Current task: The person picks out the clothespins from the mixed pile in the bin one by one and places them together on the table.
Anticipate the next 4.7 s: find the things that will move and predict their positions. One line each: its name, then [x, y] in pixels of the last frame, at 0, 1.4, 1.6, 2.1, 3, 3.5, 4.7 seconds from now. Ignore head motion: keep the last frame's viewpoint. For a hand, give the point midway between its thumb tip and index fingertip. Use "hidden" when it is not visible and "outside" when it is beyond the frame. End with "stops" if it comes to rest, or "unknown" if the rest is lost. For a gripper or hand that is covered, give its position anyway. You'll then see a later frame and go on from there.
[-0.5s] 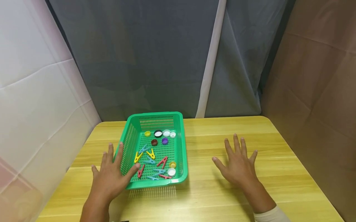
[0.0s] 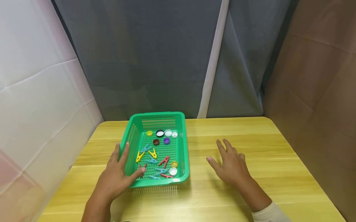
left hand: [129, 155] [118, 166] stops
right hand: [203, 147] [161, 132] [155, 139] [150, 158] [149, 167] [150, 166] [151, 164]

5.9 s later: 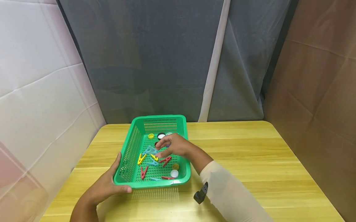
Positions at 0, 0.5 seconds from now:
light blue clothespin: [153, 150] [158, 140]
right hand: [149, 153] [154, 142]

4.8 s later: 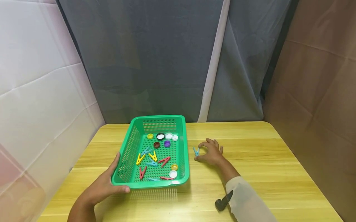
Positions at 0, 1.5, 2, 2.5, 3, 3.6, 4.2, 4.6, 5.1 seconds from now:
right hand: [189, 152] [191, 145] [180, 136] [158, 136] [146, 150] [144, 170] [146, 175] stops

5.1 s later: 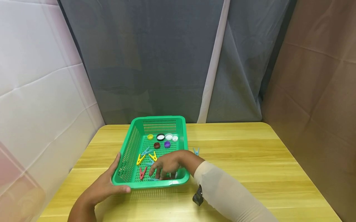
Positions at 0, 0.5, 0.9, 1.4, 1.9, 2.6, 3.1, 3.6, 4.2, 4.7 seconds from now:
light blue clothespin: [153, 180] [154, 179] [154, 177] [155, 178] [150, 175] [155, 160] [162, 158] [180, 151] [191, 149] [200, 149]
right hand: [148, 176] [148, 177] [147, 178] [149, 178] [147, 171] [149, 163] [158, 160] [170, 150] [183, 149] [192, 149]

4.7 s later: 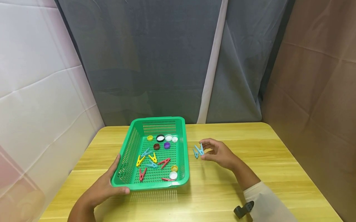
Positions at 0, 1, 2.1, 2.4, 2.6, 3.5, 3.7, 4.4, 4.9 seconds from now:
right hand: [192, 149] [198, 148] [197, 152] [198, 152] [198, 152] [199, 148] [197, 143] [176, 131] [157, 139]

